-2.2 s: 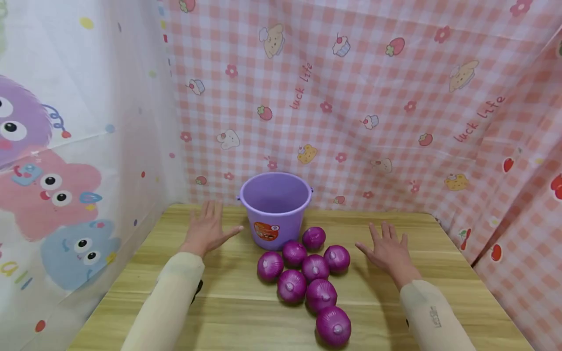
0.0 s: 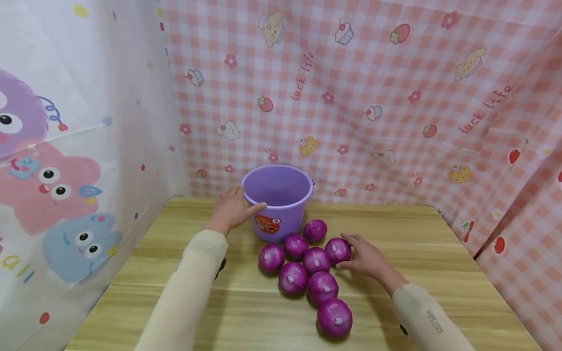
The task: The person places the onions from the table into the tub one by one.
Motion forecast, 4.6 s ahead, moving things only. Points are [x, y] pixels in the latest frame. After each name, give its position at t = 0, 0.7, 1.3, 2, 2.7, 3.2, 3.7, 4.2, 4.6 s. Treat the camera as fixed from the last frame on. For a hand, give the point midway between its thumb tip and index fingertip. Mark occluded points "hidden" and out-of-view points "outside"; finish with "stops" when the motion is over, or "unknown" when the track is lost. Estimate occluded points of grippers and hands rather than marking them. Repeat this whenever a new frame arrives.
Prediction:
purple onion: [338, 251] [340, 248] [338, 216] [320, 186] [297, 178] [290, 179] [263, 200] hidden hidden
right hand: [335, 246] [336, 243] [335, 212] [318, 184] [295, 175] stops

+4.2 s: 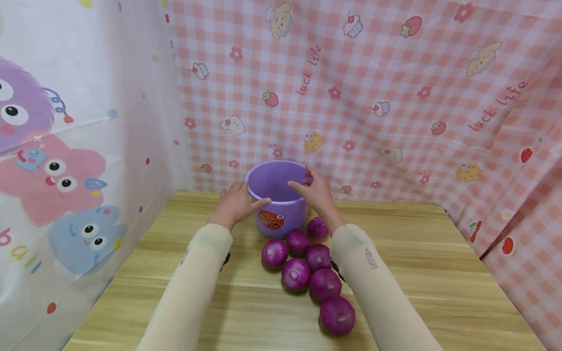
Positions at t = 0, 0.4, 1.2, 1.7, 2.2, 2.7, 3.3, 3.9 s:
right hand: [295, 173] [296, 173] [308, 180] [319, 199] [322, 227] [331, 257] [334, 296] [330, 307]

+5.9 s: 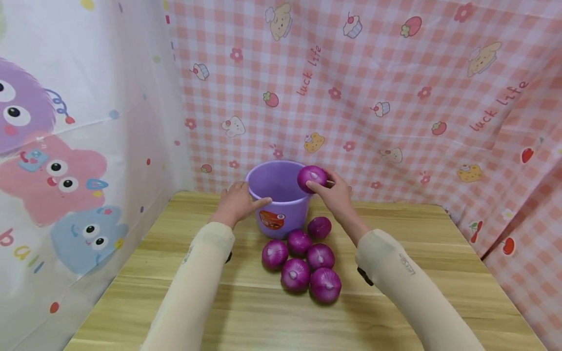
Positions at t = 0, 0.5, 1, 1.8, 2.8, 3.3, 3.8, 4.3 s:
purple onion: [312, 179] [295, 185] [282, 200] stops
right hand: [311, 175] [303, 172] [304, 173] [312, 176] [324, 217] [318, 221] [319, 222] [323, 219]

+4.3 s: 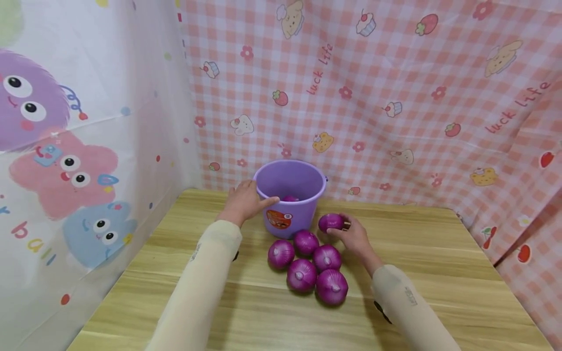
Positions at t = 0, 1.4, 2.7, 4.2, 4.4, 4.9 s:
purple onion: [331, 223] [340, 173] hidden hidden hidden hidden
right hand: [330, 219] [340, 172] [309, 174] [326, 203] [328, 215] [334, 243]

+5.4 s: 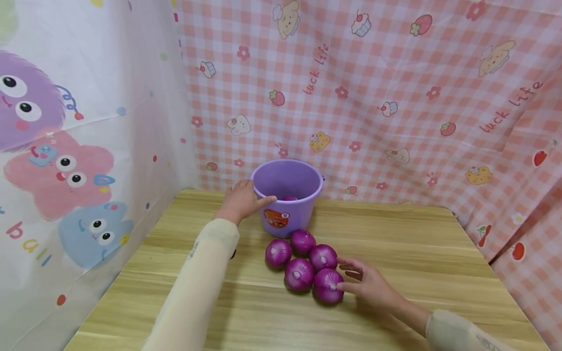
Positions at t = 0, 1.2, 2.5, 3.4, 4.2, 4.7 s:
purple onion: [328, 286] [328, 287] [330, 202] [311, 172] [294, 195] [294, 195]
right hand: [332, 267] [326, 279] [331, 199] [312, 170] [308, 174] [311, 177]

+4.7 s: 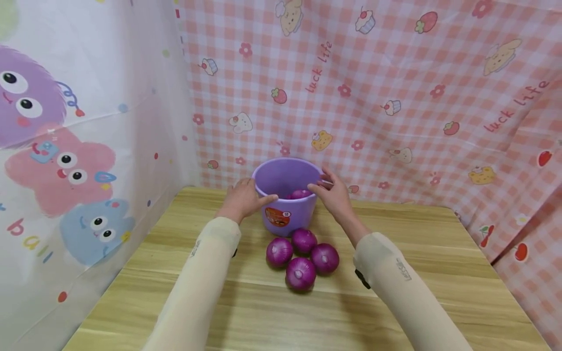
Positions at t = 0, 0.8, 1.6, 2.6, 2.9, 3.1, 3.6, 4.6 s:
purple onion: [324, 257] [324, 257] [324, 257] [324, 258] [325, 258] [327, 253] [333, 216] [319, 172]
right hand: [313, 176] [321, 188] [325, 229] [321, 252] [323, 251] [324, 246] [333, 210] [321, 168]

